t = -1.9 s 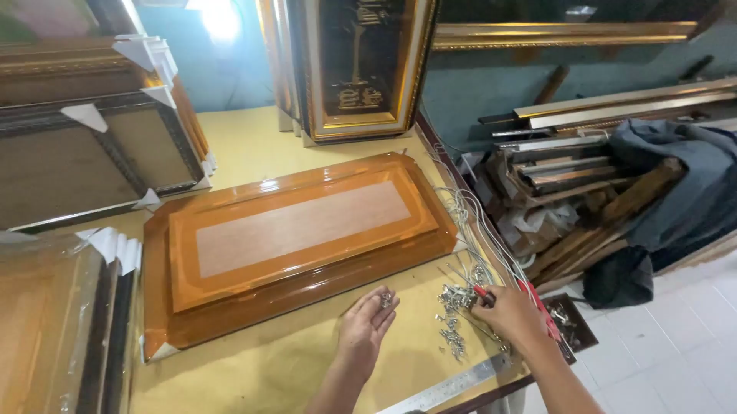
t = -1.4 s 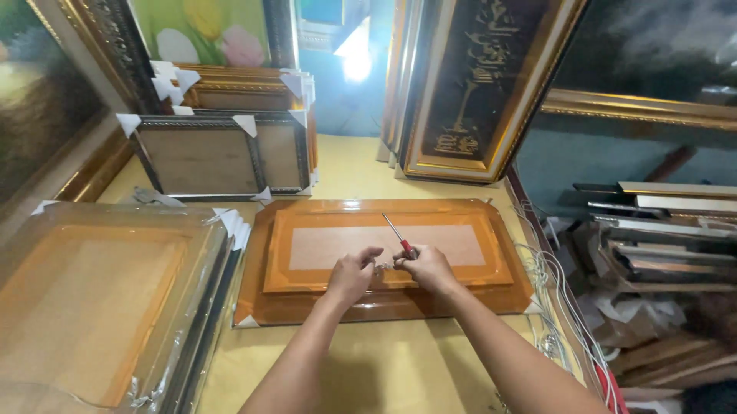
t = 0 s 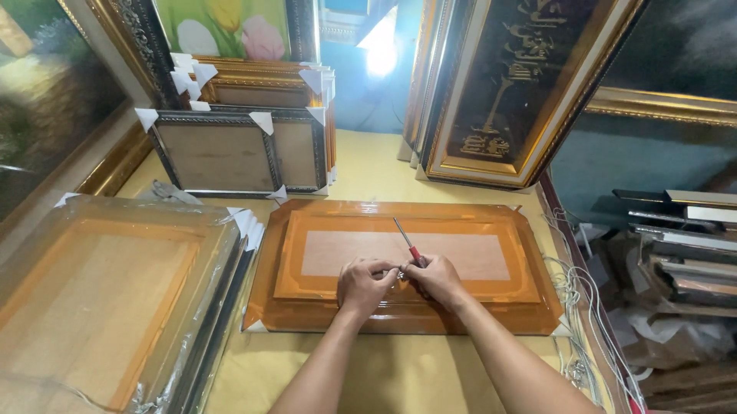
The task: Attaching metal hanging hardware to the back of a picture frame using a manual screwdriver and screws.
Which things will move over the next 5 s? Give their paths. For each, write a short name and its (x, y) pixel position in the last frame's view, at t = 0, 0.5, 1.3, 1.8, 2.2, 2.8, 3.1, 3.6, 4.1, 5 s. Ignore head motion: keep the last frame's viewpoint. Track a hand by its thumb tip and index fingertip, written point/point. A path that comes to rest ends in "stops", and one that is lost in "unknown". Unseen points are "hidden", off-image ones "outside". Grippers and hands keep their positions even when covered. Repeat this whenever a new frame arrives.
left hand: (397, 270)/(398, 269) (398, 271)/(398, 269) (393, 269)/(394, 268) (396, 272)/(397, 253) (400, 272)/(402, 263) (399, 272)/(401, 266) (393, 271)/(396, 262) (388, 273)/(392, 261) (387, 272)/(388, 260) (389, 274)/(395, 268)

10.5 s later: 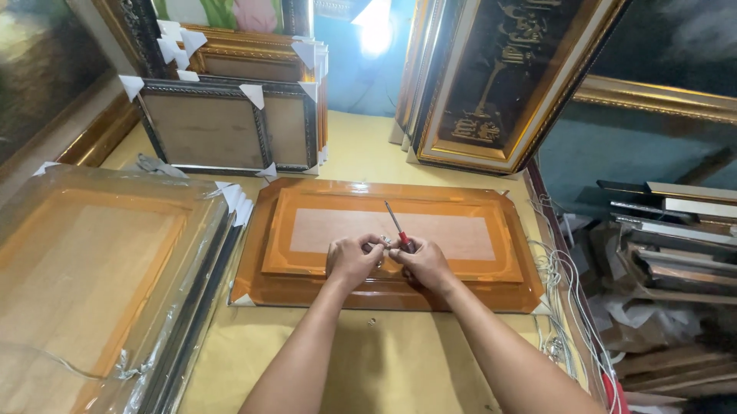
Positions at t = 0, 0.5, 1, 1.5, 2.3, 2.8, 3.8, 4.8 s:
red-handled screwdriver: (403, 238) (405, 236) (406, 236) (403, 238) (404, 237) (404, 236) (401, 239) (417, 231)
left hand: (382, 247)/(384, 246) (376, 250)/(381, 243) (378, 264)/(380, 258) (386, 248)/(387, 248) (387, 259)/(388, 251) (385, 252)/(388, 247) (384, 254)/(386, 250) (373, 248)/(372, 247)
right hand: (390, 254)/(391, 250) (393, 251)/(396, 248) (395, 252)/(395, 249) (390, 255)/(392, 252) (391, 253)/(390, 245) (390, 251)/(392, 248) (387, 254)/(388, 252) (405, 240)/(402, 236)

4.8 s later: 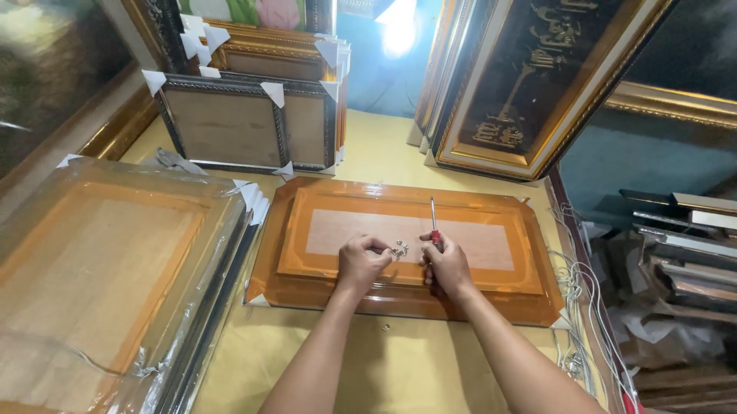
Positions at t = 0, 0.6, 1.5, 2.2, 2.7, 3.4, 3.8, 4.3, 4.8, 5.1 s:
red-handled screwdriver: (435, 237) (442, 235) (620, 374) (588, 409) (587, 408) (593, 405) (578, 403) (581, 397) (559, 364) (507, 286)
left hand: (389, 253)/(389, 251) (381, 248)/(390, 243) (396, 270)/(407, 278) (555, 380)/(555, 377) (568, 410)/(565, 405) outside/(566, 411) outside/(556, 413) (548, 401)/(552, 391) (473, 348)/(478, 345) (464, 310)/(469, 311)
right hand: (422, 245)/(420, 241) (427, 240)/(425, 237) (593, 373)/(589, 368) outside outside (576, 413)/(592, 401) outside outside/(562, 408) (543, 375)/(543, 369) (482, 296)/(486, 298)

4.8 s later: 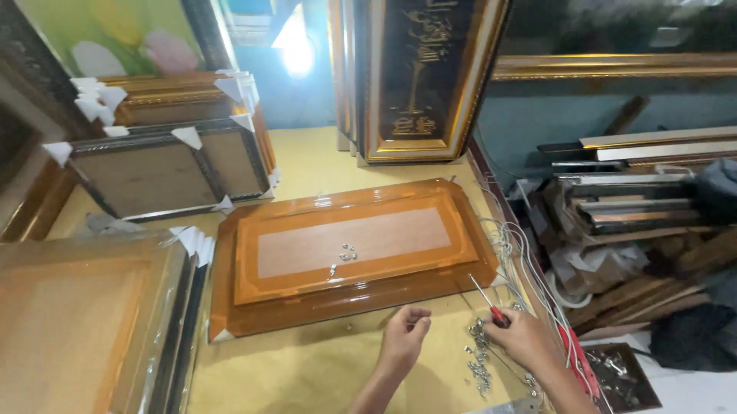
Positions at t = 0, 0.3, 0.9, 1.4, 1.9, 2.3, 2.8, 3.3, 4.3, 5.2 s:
red-handled screwdriver: (496, 312) (432, 260) (409, 257) (413, 254) (404, 261) (399, 268) (387, 270) (362, 248) (362, 238) (340, 261)
bunch of small metal hangers: (347, 253) (347, 253) (347, 253) (347, 253) (347, 253) (347, 253) (347, 253) (347, 253) (347, 253) (328, 270)
small dark screw: hidden (407, 279) (385, 275) (388, 270) (385, 274) (381, 279) (373, 278) hidden hidden hidden
left hand: (426, 319)/(430, 315) (404, 290)/(409, 289) (382, 281)/(386, 278) (385, 280)/(387, 280) (380, 281)/(380, 289) (375, 282)/(368, 291) (370, 281)/(374, 281) (350, 265)/(351, 263) (333, 257)/(333, 254) (304, 246)/(304, 244)
right hand: (484, 325)/(486, 320) (414, 274)/(418, 275) (391, 273)/(392, 272) (392, 268)/(401, 273) (390, 273)/(386, 279) (387, 279)/(388, 288) (379, 280)/(380, 287) (351, 262)/(355, 265) (353, 261)/(349, 252) (330, 278)/(332, 268)

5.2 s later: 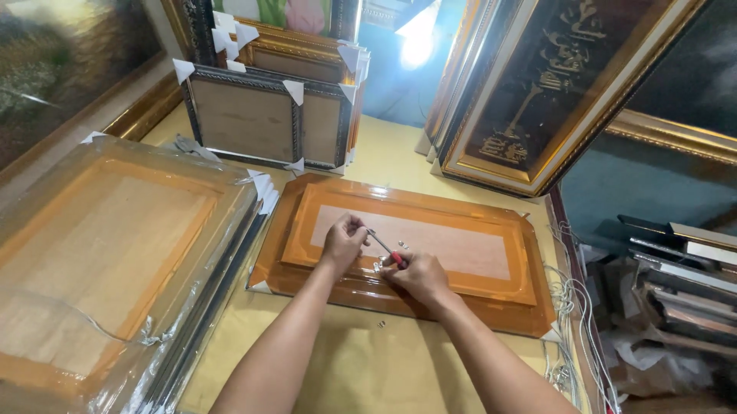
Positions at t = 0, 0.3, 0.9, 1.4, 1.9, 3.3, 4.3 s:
red-handled screwdriver: (396, 258) (394, 248) (420, 241) stops
bunch of small metal hangers: (381, 263) (384, 261) (397, 249) stops
left hand: (365, 232)/(365, 230) (364, 230)/(363, 220) (389, 247)/(394, 243) (390, 254)/(393, 247) (395, 253)/(397, 250) (393, 254)/(393, 249) (385, 242)/(383, 245)
right hand: (382, 271)/(385, 262) (384, 263)/(381, 257) (402, 249)/(401, 246) (404, 255)/(402, 243) (406, 257)/(404, 247) (402, 257)/(404, 245) (396, 255)/(399, 248)

